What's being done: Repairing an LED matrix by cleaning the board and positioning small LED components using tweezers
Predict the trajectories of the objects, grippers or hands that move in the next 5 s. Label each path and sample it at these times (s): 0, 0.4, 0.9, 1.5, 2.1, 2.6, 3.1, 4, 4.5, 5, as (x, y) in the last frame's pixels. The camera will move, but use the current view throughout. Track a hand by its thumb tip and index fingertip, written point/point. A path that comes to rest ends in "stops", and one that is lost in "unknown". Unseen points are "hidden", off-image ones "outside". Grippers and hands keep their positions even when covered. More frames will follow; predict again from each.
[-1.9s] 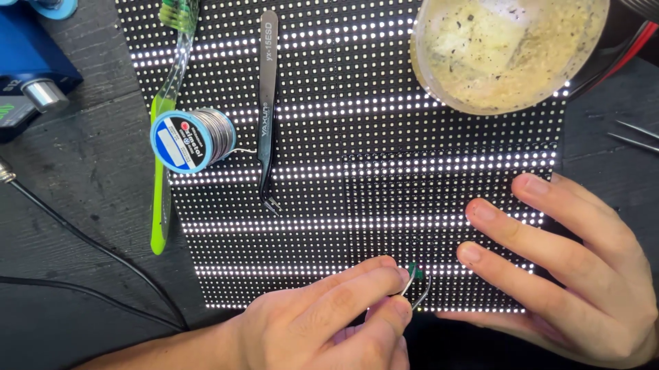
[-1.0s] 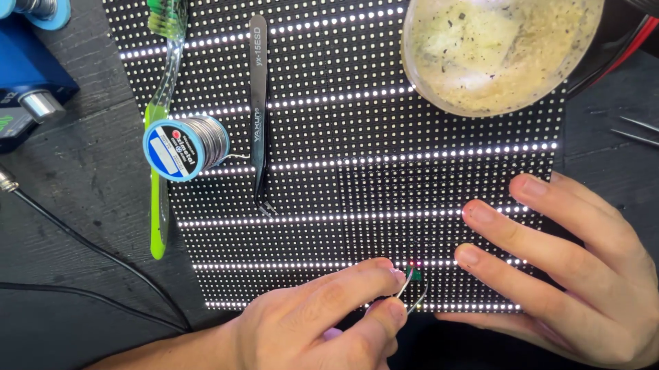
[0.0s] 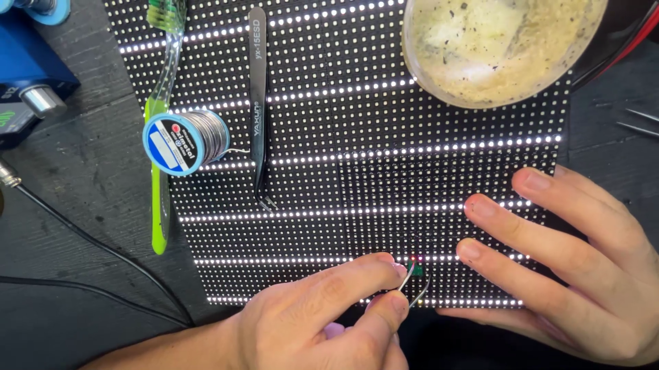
left hand: (403, 324)/(392, 303) (407, 332)/(395, 303) (404, 328)/(396, 299) (408, 335)/(395, 301) (401, 326)/(394, 301) (406, 335)/(393, 301) (404, 326)/(396, 298) (414, 335)/(400, 305) stops

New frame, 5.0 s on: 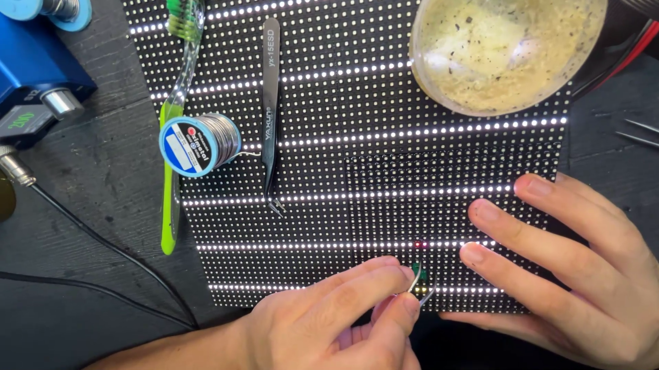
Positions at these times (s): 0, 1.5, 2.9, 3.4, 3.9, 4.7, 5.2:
silver curved tweezers: (414, 297) (409, 301) (408, 303) (414, 300) (418, 327) (436, 300) (433, 306)
left hand: (420, 332)/(407, 304) (416, 343)/(397, 307) (413, 347)/(400, 307) (400, 331)/(417, 319) (407, 341)/(432, 313) (439, 336)/(439, 311) (436, 327)/(435, 319)
right hand: (454, 315)/(476, 249) (444, 314)/(472, 250) (444, 314)/(472, 252) (452, 313)/(475, 249) (465, 325)/(485, 254) (470, 320)/(495, 251) (469, 323)/(493, 254)

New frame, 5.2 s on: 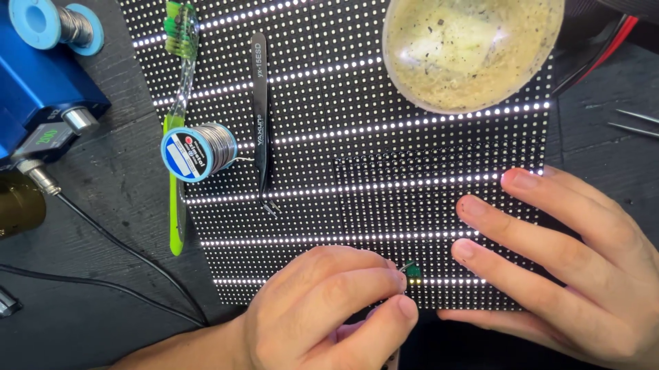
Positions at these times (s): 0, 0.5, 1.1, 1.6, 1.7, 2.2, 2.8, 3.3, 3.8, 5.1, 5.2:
silver curved tweezers: (398, 293) (395, 294) (394, 302) (411, 309) (411, 311) (413, 313) (408, 293) (413, 289) stops
left hand: (401, 312)/(400, 304) (399, 318)/(398, 302) (407, 300)/(398, 288) (425, 319)/(411, 291) (426, 321)/(413, 293) (428, 321)/(415, 297) (431, 345)/(417, 312) (434, 336)/(420, 306) (430, 336)/(422, 311) (423, 334)/(413, 304) (422, 332)/(411, 305)

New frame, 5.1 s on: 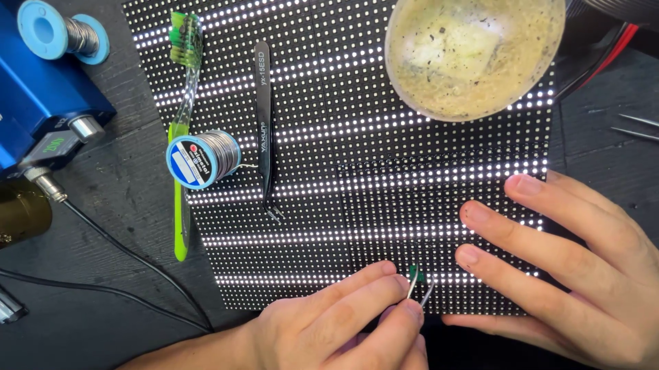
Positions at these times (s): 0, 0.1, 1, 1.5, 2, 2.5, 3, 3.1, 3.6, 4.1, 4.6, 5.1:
silver curved tweezers: (415, 297) (415, 297) (411, 298) (411, 300) (409, 302) (407, 301) (407, 302) (406, 301) (407, 301) (407, 302) (405, 305) (404, 310)
left hand: (426, 339)/(414, 309) (424, 338)/(413, 311) (424, 339)/(408, 309) (419, 342)/(408, 312) (420, 343)/(404, 312) (420, 341)/(408, 310) (420, 347)/(404, 312) (416, 345)/(405, 313) (418, 343)/(406, 312) (418, 350)/(402, 312) (417, 350)/(404, 318) (415, 360)/(402, 323)

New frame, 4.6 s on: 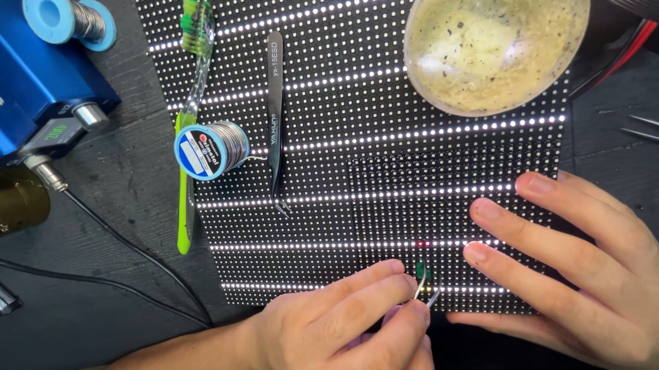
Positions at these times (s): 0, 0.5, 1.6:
silver curved tweezers: (421, 298) (420, 304) (341, 347)
left hand: (434, 344)/(420, 312) (432, 353)/(418, 316) outside/(323, 335)
right hand: (455, 314)/(479, 245) (454, 313)/(477, 247) outside

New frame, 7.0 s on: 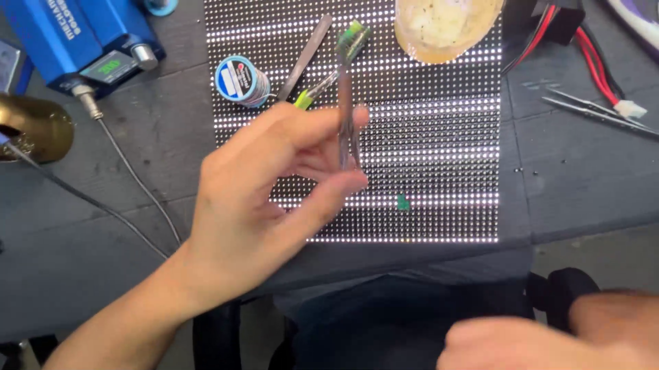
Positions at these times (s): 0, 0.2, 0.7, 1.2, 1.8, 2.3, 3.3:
silver curved tweezers: (347, 118) (315, 182) (337, 179) (374, 172) (376, 163) (371, 161) (360, 160)
left hand: (360, 175)/(359, 117) (365, 186)/(362, 169) (369, 155)/(362, 162) (374, 182)/(369, 170) (380, 182)/(374, 160) (372, 175)/(369, 162) (359, 173)/(359, 163)
right hand: outside/(551, 318) (478, 348)/(483, 278) (431, 234)/(450, 178) (427, 211)/(440, 169) (429, 217)/(443, 169) (427, 218)/(440, 171) (413, 211)/(428, 171)

